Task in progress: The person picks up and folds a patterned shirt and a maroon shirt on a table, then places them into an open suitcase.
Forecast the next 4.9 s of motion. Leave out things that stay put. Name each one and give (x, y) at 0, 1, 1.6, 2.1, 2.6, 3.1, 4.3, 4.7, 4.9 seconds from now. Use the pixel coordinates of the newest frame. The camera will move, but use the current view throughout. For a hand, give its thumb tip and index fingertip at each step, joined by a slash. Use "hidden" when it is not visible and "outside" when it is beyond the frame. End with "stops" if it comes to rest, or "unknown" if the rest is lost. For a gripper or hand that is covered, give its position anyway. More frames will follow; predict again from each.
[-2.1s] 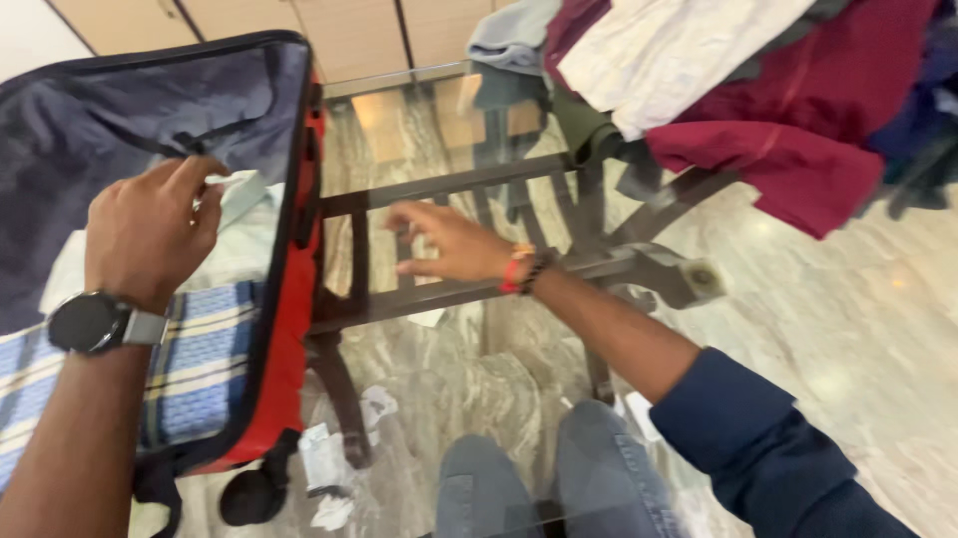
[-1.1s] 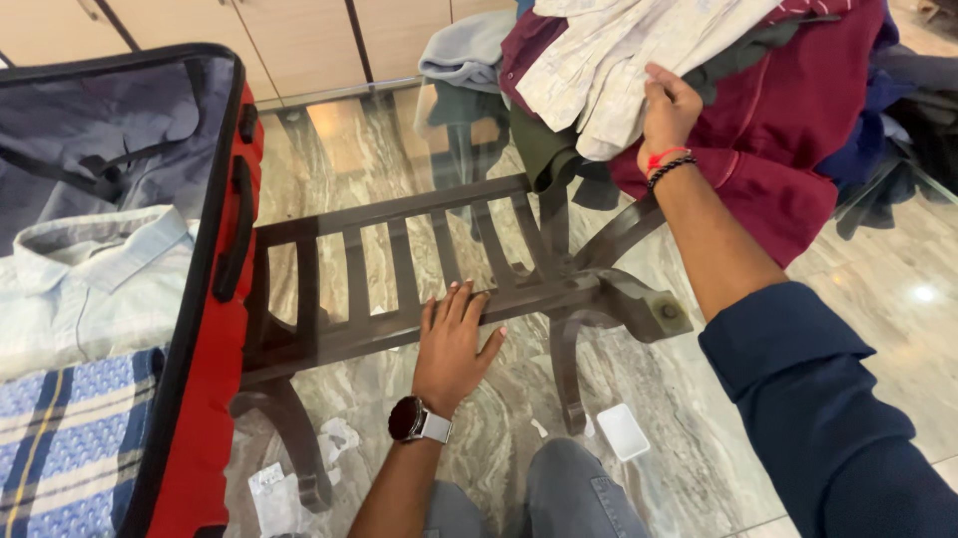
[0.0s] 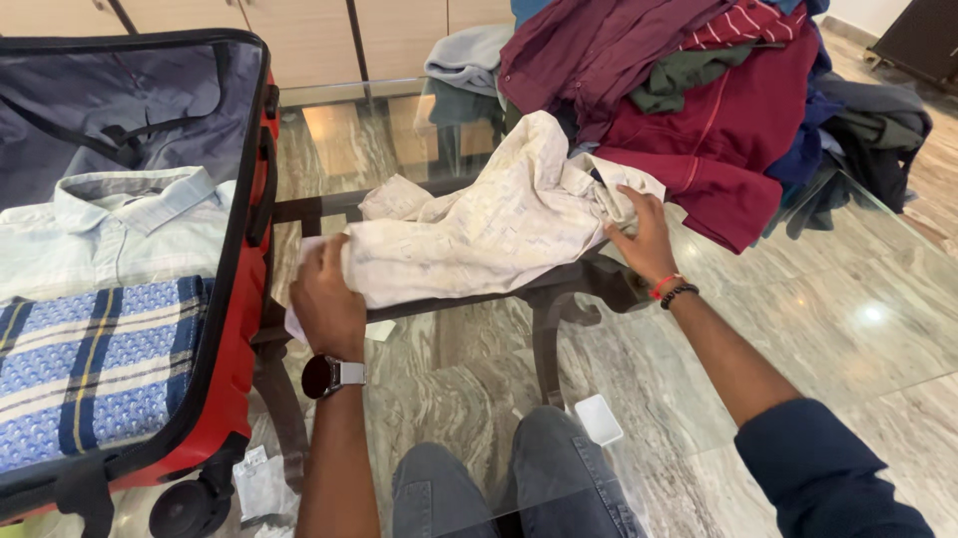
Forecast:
cream patterned shirt: (486, 221) (531, 271) (538, 298) (597, 349) (599, 369) (615, 362) (585, 369) (570, 355) (568, 353)
left hand: (343, 290)/(343, 242) (346, 413)/(347, 365) (472, 407)/(473, 420) (504, 433)/(519, 412) (454, 362)/(438, 315) (489, 216)/(468, 134) (425, 300)/(400, 249) (391, 308)/(371, 257) (388, 322)/(367, 264)
right hand: (604, 228)/(617, 190) (776, 244)/(756, 202) (615, 228)/(620, 168) (772, 296)/(757, 279) (809, 332)/(801, 306) (613, 292)/(613, 245) (598, 269)/(588, 242) (622, 244)/(641, 220) (617, 252)/(630, 229)

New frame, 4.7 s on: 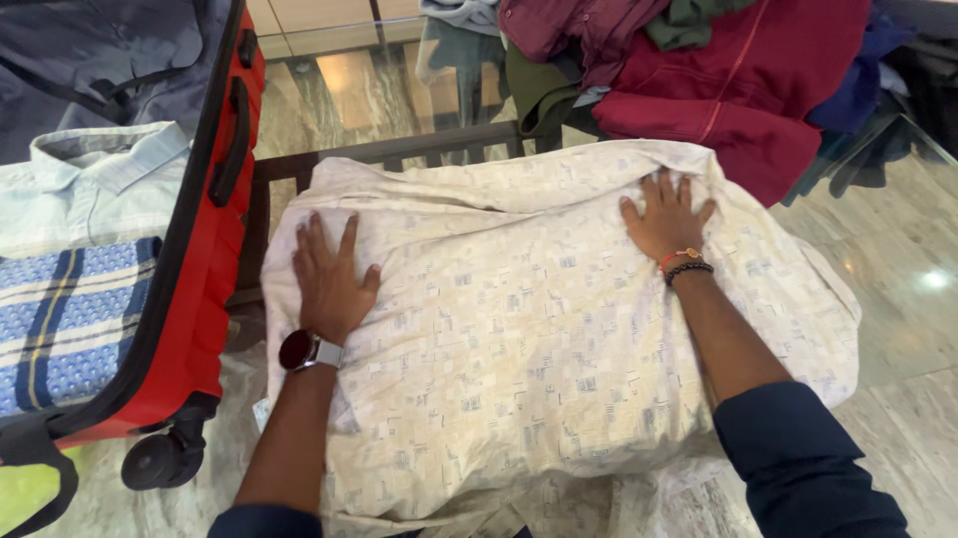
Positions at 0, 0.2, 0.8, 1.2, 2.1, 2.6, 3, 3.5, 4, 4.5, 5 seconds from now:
cream patterned shirt: (546, 321) (542, 321) (546, 322) (531, 331) (539, 331) (537, 329) (531, 319) (526, 311) (519, 301) (516, 293) (504, 275)
left hand: (376, 270)/(352, 218) (371, 284)/(346, 225) (382, 280)/(363, 252) (339, 269)/(282, 255) (326, 280)/(339, 278) (324, 299)/(343, 267) (356, 283)/(350, 237) (350, 221)/(334, 191) (359, 228)/(361, 193) (365, 198)/(354, 176) (350, 186)/(341, 158)
right hand: (625, 202)/(648, 175) (619, 210)/(635, 185) (635, 204)/(638, 181) (627, 220)/(621, 208) (624, 206)/(631, 181) (592, 176)/(619, 156) (590, 167)/(618, 157) (606, 163)/(620, 137) (604, 155)/(618, 132) (597, 151)/(612, 126) (589, 129)/(609, 107)

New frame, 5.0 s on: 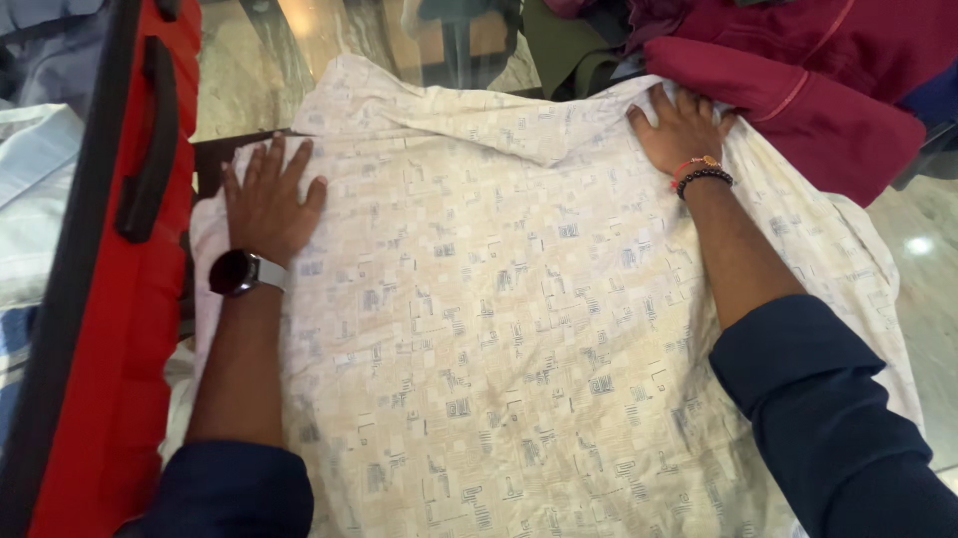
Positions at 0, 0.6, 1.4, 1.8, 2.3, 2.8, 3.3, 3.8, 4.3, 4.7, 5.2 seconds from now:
cream patterned shirt: (516, 299) (515, 308) (516, 333) (507, 320) (529, 336) (522, 348) (528, 357) (539, 374) (539, 387) (534, 390) (551, 408)
left hand: (318, 184)/(304, 145) (288, 189)/(299, 167) (228, 248)/(215, 230) (236, 251)/(214, 226) (239, 279)/(215, 264) (202, 223)/(212, 210) (162, 206)/(188, 199) (232, 303)/(228, 285) (226, 295)/(228, 277) (205, 328)/(219, 313) (273, 349)/(274, 314)
right hand: (630, 113)/(655, 83) (651, 118)/(657, 101) (781, 126)/(764, 123) (744, 114)/(739, 104) (762, 149)/(779, 148) (803, 124)/(758, 127) (809, 127)/(817, 133) (791, 179)/(800, 159) (804, 189)/(786, 177) (805, 209)/(797, 208) (750, 225)/(766, 192)

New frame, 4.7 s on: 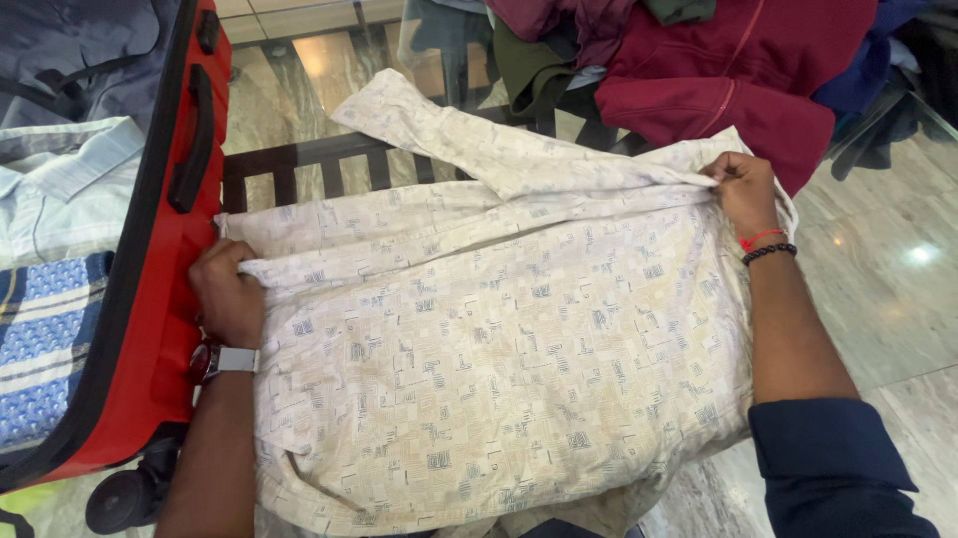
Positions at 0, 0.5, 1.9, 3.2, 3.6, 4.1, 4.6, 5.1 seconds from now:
cream patterned shirt: (501, 329) (510, 333) (519, 322) (525, 339) (521, 333) (515, 334) (507, 338) (496, 297)
left hand: (245, 277)/(256, 265) (297, 282)/(299, 255) (476, 150)/(489, 143) (203, 313)/(191, 287) (310, 244)/(299, 219) (259, 257)/(283, 218) (334, 293)/(328, 257) (322, 236)/(304, 200)
right hand: (720, 183)/(711, 181) (665, 191)/(677, 166) (663, 268)/(648, 237) (688, 204)/(685, 204) (671, 177)/(673, 167) (705, 156)/(705, 163) (646, 202)/(659, 182) (618, 168)/(629, 137)

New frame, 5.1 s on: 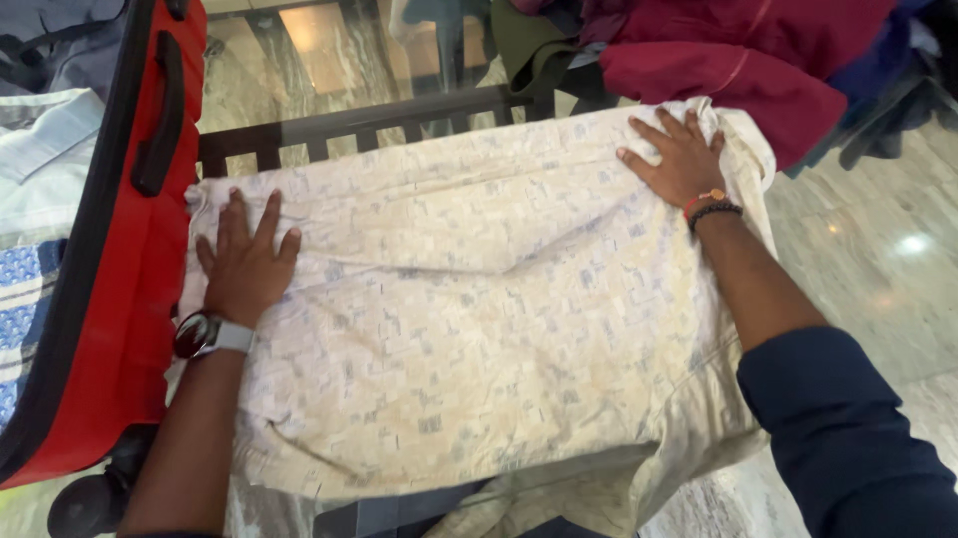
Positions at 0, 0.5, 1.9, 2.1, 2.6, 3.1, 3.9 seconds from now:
cream patterned shirt: (486, 296) (477, 254) (495, 271) (499, 273) (511, 213) (491, 203) (488, 203)
left hand: (296, 230)/(275, 190) (297, 194)/(286, 161) (215, 454)/(224, 433) (195, 461)/(215, 423) (179, 296)/(176, 270) (212, 261)/(210, 236) outside/(648, 537)
right hand: (620, 156)/(632, 121) (631, 105)/(641, 89) (782, 271)/(752, 253) (773, 261)/(756, 248) (760, 171)/(758, 165) (703, 160)/(709, 154) (701, 165)/(715, 156)

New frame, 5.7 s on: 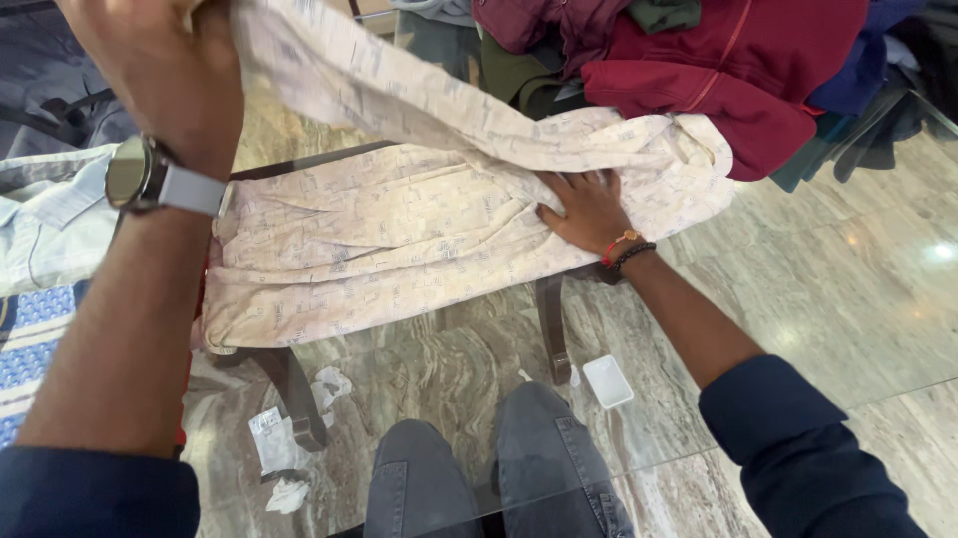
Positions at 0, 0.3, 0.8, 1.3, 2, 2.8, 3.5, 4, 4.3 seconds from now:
cream patterned shirt: (464, 212) (465, 211) (466, 212) (465, 217) (464, 209) (469, 212) (461, 211) (470, 262) (463, 269)
right hand: (539, 211)/(539, 165) (563, 166)/(583, 145) (617, 164)/(601, 143) (617, 194)/(626, 180) (554, 216)/(544, 173) (585, 165)/(595, 167) (565, 181)/(570, 144) (590, 234)/(598, 188) (670, 221)/(682, 201)

